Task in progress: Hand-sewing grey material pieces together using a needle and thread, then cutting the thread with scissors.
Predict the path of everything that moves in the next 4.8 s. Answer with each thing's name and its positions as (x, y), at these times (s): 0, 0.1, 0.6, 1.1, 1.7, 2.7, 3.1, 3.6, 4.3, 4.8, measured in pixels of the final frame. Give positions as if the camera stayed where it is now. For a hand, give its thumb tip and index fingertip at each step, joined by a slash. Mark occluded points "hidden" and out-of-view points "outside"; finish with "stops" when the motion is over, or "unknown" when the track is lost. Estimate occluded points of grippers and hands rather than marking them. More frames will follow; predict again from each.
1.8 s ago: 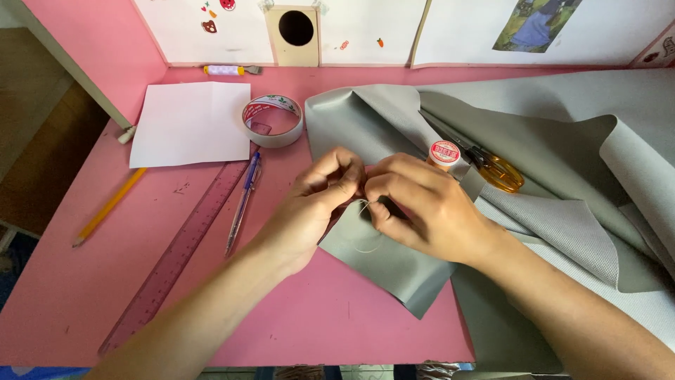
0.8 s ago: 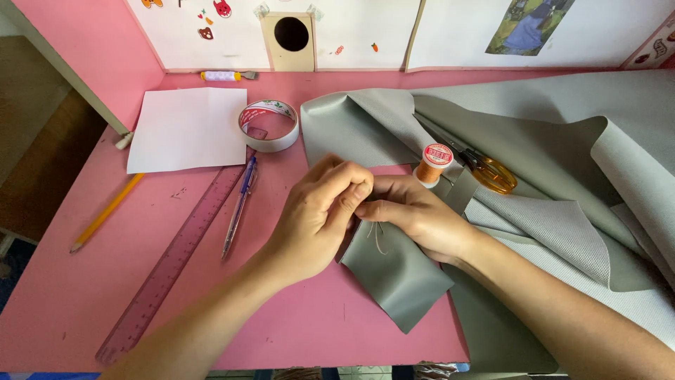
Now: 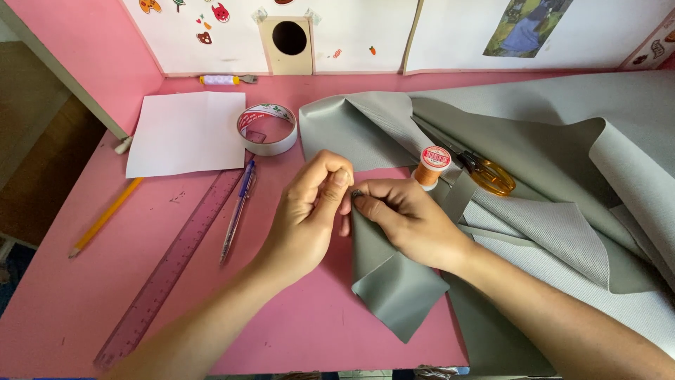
small folded grey fabric piece: (390, 274) (390, 276) (388, 265) (386, 266) (384, 265) (393, 296) (388, 294) (383, 279) (376, 262) (376, 266)
sewing needle with thread: hidden hidden hidden (355, 184) (358, 187) (359, 202) (348, 183) (359, 191) (371, 171) (370, 173)
left hand: (341, 171)/(352, 190) (341, 173)/(352, 188) (377, 220)/(374, 224) (357, 175)/(357, 194) (352, 170)/(344, 197) (370, 185)/(363, 218) (347, 169)/(346, 194) (352, 183)/(341, 187) (351, 198)/(361, 186) (351, 202)/(358, 183)
right hand: (347, 198)/(336, 219) (345, 199)/(334, 218) (368, 183)/(348, 191) (363, 186)/(343, 198) (363, 195)/(355, 180) (355, 234)/(356, 219) (365, 219)/(371, 225) (354, 196)/(359, 195) (363, 186)/(362, 172) (364, 187)/(366, 178)

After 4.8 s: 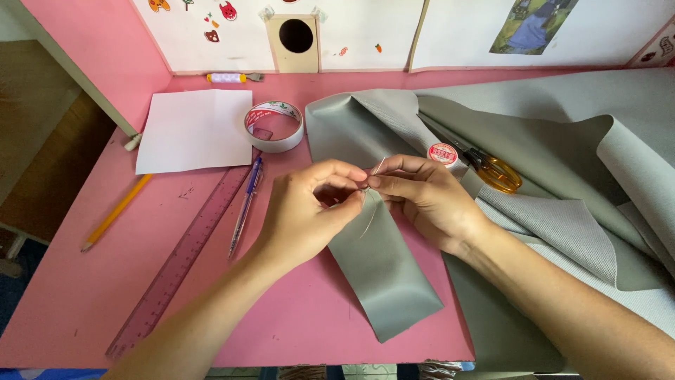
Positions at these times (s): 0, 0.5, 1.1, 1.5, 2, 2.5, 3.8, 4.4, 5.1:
small folded grey fabric piece: (382, 262) (378, 259) (377, 246) (377, 250) (379, 252) (381, 252) (340, 189) (340, 195) (327, 211)
sewing needle with thread: (377, 170) (376, 172) (365, 158) (363, 177) (372, 165) (366, 161) hidden hidden (341, 179)
scissors with amber handles: (477, 159) (477, 159) (477, 159) (477, 159) (477, 159) (477, 159) (480, 167) (483, 176) (571, 150)
left hand: (357, 198)/(365, 179) (354, 195)/(343, 192) (352, 187)/(335, 180) (354, 192)/(333, 185) (353, 189)/(337, 184) (357, 188)/(351, 174) (346, 227)/(366, 220) (354, 229)/(366, 220) (340, 179)/(346, 181)
right hand: (370, 184)/(372, 174) (365, 178)/(370, 172) (368, 185)/(367, 172) (365, 189)/(364, 180) (370, 191)/(372, 183) (372, 188)/(367, 182) (505, 178)/(484, 150) (501, 194)/(489, 173) (581, 173)/(589, 136)

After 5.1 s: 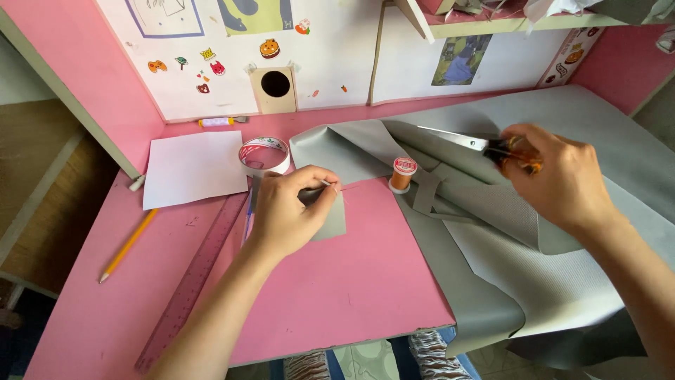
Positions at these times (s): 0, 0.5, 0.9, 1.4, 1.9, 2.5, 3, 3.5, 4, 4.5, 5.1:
small folded grey fabric piece: (323, 211) (321, 207) (323, 208) (320, 205) (321, 208) (321, 197) (322, 197) (322, 204) (326, 204) (323, 207) (318, 220)
sewing needle with thread: (331, 185) (334, 175) (333, 175) (331, 169) (331, 171) (332, 148) (332, 149) (337, 154) (340, 155) (333, 161) (336, 163)
scissors with amber handles: (494, 148) (415, 200) (407, 197) (408, 192) (404, 192) (389, 219) (382, 227) (397, 216) (397, 226) (379, 243) (397, 222)
left hand: (331, 184)/(335, 186) (315, 174)/(309, 140) (316, 174)/(310, 141) (315, 172)/(307, 140) (316, 173)/(308, 140) (310, 163)/(297, 137) (306, 161)/(292, 142) (315, 168)/(301, 153) (317, 169)/(303, 159) (312, 164)/(290, 166) (333, 179)/(319, 199)
right hand: (505, 164)/(504, 137) (435, 214)/(419, 187) (425, 209)/(408, 183) (429, 208)/(414, 181) (428, 199)/(408, 180) (409, 239)/(380, 217) (385, 238)/(386, 255) (416, 233)/(392, 206) (413, 244)/(387, 230) (401, 265)/(363, 259) (415, 240)/(398, 206)

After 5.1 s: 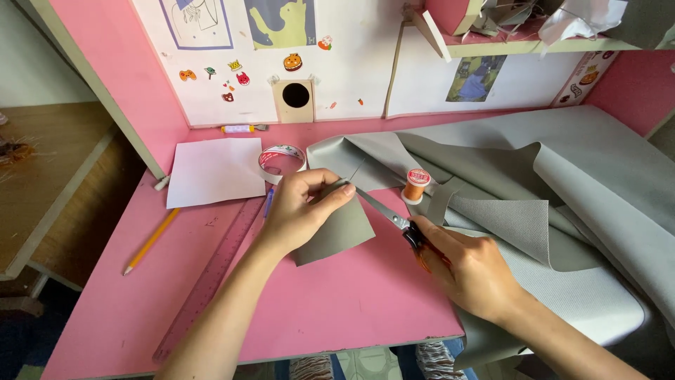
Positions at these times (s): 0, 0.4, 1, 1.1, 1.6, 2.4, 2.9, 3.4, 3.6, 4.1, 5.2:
small folded grey fabric piece: (335, 226) (340, 232) (334, 225) (335, 224) (343, 246) (344, 249) (336, 239) (335, 232) (337, 234) (339, 233) (343, 232)
sewing needle with thread: (355, 172) (356, 189) (352, 187) (354, 187) (366, 185) (362, 176) (404, 154) (378, 181) (378, 181) (356, 215) (361, 188)
scissors with amber handles: (411, 232) (424, 232) (452, 205) (472, 171) (469, 171) stops
left hand: (351, 187)/(337, 206) (351, 199)/(342, 216) (341, 191)/(327, 210) (342, 190)/(334, 210) (353, 193)/(355, 189) (359, 205)/(354, 204) (339, 192)/(333, 186) (335, 188)/(340, 184) (338, 189)/(342, 186) (338, 182)/(342, 179) (349, 189)/(347, 180)
right hand: (428, 250)/(413, 217) (446, 253)/(423, 215) (473, 228)/(462, 182) (486, 189)/(485, 161) (425, 165)/(423, 160) (375, 170)/(373, 177) (407, 148)/(405, 155) (382, 184)/(375, 187) (383, 182)/(371, 176) (362, 214)/(356, 223) (369, 195)/(358, 203)

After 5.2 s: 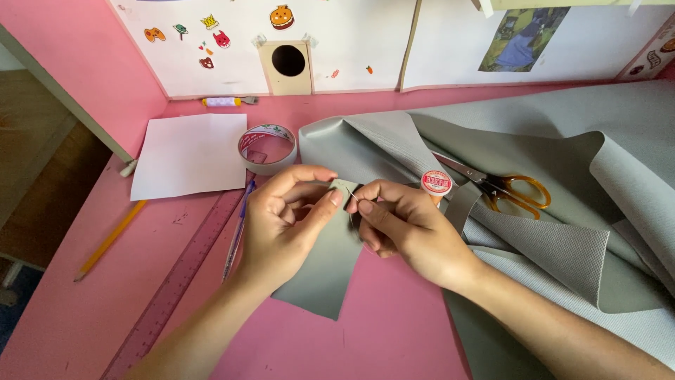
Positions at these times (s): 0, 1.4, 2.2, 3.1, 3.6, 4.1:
small folded grey fabric piece: (325, 251) (332, 257) (333, 220) (328, 222) (328, 226) (326, 230)
sewing needle with thread: (351, 194) (357, 198) (357, 213) (362, 210) (351, 196) (353, 194)
left hand: (335, 195)/(334, 182) (344, 201)/(343, 194) (333, 201)/(350, 209) (363, 216)/(352, 207) (322, 194)/(324, 193) (345, 203)/(340, 189)

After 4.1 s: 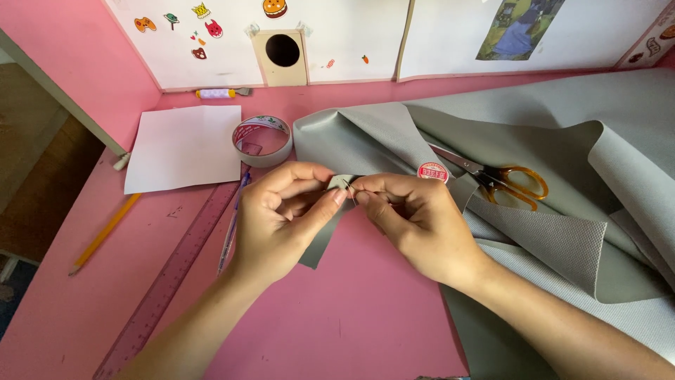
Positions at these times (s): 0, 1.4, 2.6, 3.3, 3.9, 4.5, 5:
small folded grey fabric piece: (322, 222) (319, 203) (303, 229) (312, 237) (315, 236) (312, 228) (313, 231)
sewing needle with thread: (348, 185) (358, 202) (349, 203) (357, 203) hidden hidden hidden
scissors with amber handles: (488, 175) (488, 175) (488, 175) (488, 175) (487, 182) (486, 135) (406, 143)
left hand: (340, 194)/(336, 180) (331, 194)/(333, 186) (338, 208)/(334, 195) (356, 206)/(344, 201) (323, 172)/(330, 170) (307, 163)/(312, 161) (308, 166)/(317, 168)
right hand: (363, 193)/(341, 196) (361, 199)/(345, 198) (348, 205)/(344, 208) (349, 204)/(347, 206) (506, 197)/(489, 180) (493, 142)/(487, 132) (443, 162)/(416, 136)

